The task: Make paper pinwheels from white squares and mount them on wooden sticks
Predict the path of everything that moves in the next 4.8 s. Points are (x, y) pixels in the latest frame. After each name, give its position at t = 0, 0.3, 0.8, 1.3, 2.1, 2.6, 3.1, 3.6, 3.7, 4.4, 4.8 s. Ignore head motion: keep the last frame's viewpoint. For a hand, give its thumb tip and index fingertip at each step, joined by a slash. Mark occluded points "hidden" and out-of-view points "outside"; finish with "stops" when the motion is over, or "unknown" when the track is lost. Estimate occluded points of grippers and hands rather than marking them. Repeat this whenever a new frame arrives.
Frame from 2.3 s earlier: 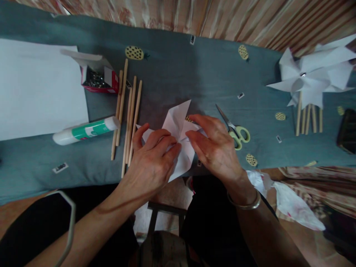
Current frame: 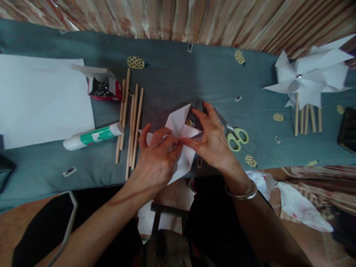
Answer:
left hand: (175, 151)/(183, 150) (173, 152)/(184, 149) (165, 151)/(182, 145) (160, 148)/(177, 144) (166, 156)/(179, 152) (162, 154)/(176, 151) (154, 155)/(171, 152) (156, 156)/(170, 151) (155, 156)/(171, 150) (156, 160)/(173, 154) (153, 159)/(170, 152)
right hand: (180, 138)/(191, 111) (179, 136)/(191, 109) (181, 139)/(190, 109) (179, 136)/(190, 107) (178, 138)/(187, 108) (182, 139)/(179, 141) (188, 152)/(180, 143) (175, 160)/(175, 147) (179, 158)/(177, 145) (175, 160)/(172, 143) (190, 155)/(179, 141)

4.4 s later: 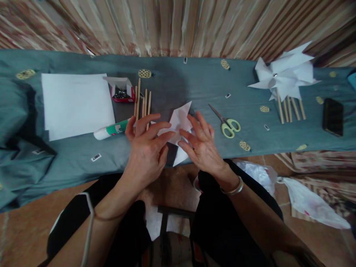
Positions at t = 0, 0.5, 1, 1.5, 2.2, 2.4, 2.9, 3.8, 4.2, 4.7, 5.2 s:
white paper pinwheel: (179, 131) (181, 129) (180, 131) (181, 132) (181, 132) (182, 131) (179, 131) (183, 133) (182, 127) (188, 124) (189, 127)
left hand: (165, 142)/(178, 136) (163, 141)/(175, 136) (163, 141)/(175, 136) (163, 141)/(175, 135) (165, 141)/(176, 137) (165, 140)/(176, 137) (165, 143)/(178, 138) (162, 139)/(169, 126) (164, 149)/(160, 130) (167, 152)/(164, 143) (180, 138)/(176, 139)
right hand: (179, 144)/(176, 133) (191, 137)/(181, 130) (181, 145)/(178, 136) (194, 139)/(187, 131) (190, 141)/(183, 136) (191, 140)/(184, 131) (181, 143)/(176, 132) (195, 130)/(195, 113) (199, 120)/(200, 108) (203, 121)/(207, 106) (212, 125)/(213, 109)

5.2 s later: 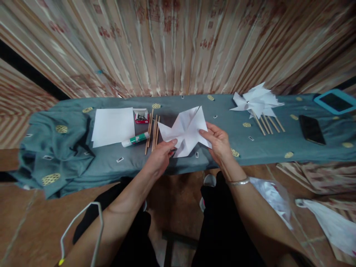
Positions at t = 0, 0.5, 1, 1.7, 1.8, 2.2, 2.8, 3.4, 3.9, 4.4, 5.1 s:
white paper pinwheel: (184, 133) (179, 140) (179, 142) (181, 145) (181, 145) (180, 145) (181, 146) (181, 146) (180, 144) (184, 148) (184, 148)
left hand: (178, 139)/(177, 143) (181, 144)/(174, 136) (178, 145)/(173, 142) (182, 145)/(177, 141) (181, 145)/(176, 141) (181, 145)/(176, 140) (181, 146)/(176, 140) (182, 147)/(176, 141) (179, 144)/(172, 139) (183, 149)/(178, 147) (186, 153)/(182, 149)
right hand: (198, 131)/(200, 123) (195, 137)/(193, 130) (202, 132)/(196, 140) (198, 142)/(189, 139) (197, 143)/(188, 140) (196, 144)/(186, 141) (196, 146)/(186, 142) (195, 147)/(185, 144) (196, 146)/(193, 133) (185, 150)/(187, 137) (185, 148)/(187, 138)

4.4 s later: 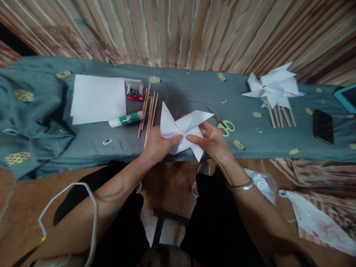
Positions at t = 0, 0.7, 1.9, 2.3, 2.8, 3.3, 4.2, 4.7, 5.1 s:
white paper pinwheel: (185, 135) (185, 135) (181, 129) (168, 121) (152, 117) (154, 116) (65, 83) (42, 81) (48, 78)
left hand: (183, 136)/(177, 133) (186, 141)/(181, 136) (179, 132)/(177, 128) (164, 123)/(163, 122) (151, 121)/(153, 117) (153, 119)/(155, 115) (65, 85)/(59, 88) (42, 82)/(39, 89) (51, 82)/(43, 88)
right hand: (185, 137)/(189, 122) (185, 135)/(189, 123) (189, 124)/(188, 119) (191, 115)/(190, 114) (153, 116)/(159, 106) (150, 115)/(159, 102) (137, 86)/(134, 87) (133, 91)/(136, 97) (131, 89)/(135, 93)

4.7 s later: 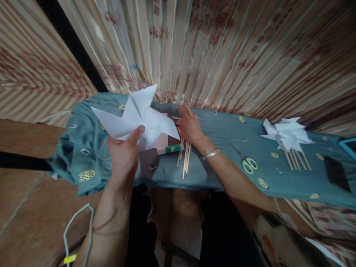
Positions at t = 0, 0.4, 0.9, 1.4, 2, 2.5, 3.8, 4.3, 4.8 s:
white paper pinwheel: (143, 125) (147, 123) (152, 124) (155, 125) (156, 126) (156, 125) (204, 138) (210, 138) (210, 138)
small metal thumbtack: hidden hidden hidden hidden hidden (182, 119) (223, 150) stops
left hand: (145, 126)/(137, 129) (150, 126)/(141, 129) (153, 126)/(146, 128) (156, 127)/(148, 126) (157, 127)/(150, 127) (157, 127)/(150, 126) (206, 139)/(198, 137) (211, 140)/(205, 138) (211, 139)/(205, 137)
right hand: (178, 125)/(177, 129) (176, 123)/(176, 125) (177, 125)/(176, 126) (176, 123)/(175, 126) (178, 124)/(176, 127) (183, 121)/(180, 122) (226, 158)/(221, 157) (228, 155)/(224, 153) (227, 153)/(222, 152)

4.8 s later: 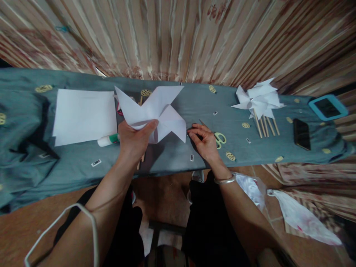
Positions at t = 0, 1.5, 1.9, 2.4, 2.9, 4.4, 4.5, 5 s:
white paper pinwheel: (157, 119) (175, 129) (175, 130) (175, 130) stops
small metal thumbtack: (188, 132) (177, 134) (177, 133) (177, 133) (178, 134) (179, 136) (178, 136) hidden
left hand: (158, 120)/(152, 117) (174, 131)/(171, 127) (174, 133)/(172, 129) (174, 133)/(172, 131) (174, 136)/(175, 131) (175, 138)/(174, 126) (174, 137)/(173, 126) (173, 138)/(171, 132)
right hand: (191, 133)/(187, 133) (180, 136)/(180, 138) (180, 136)/(179, 137) (180, 136)/(180, 136) (180, 137)/(180, 138) (178, 138)/(179, 138) (177, 138)/(179, 138) (176, 137)/(187, 124)

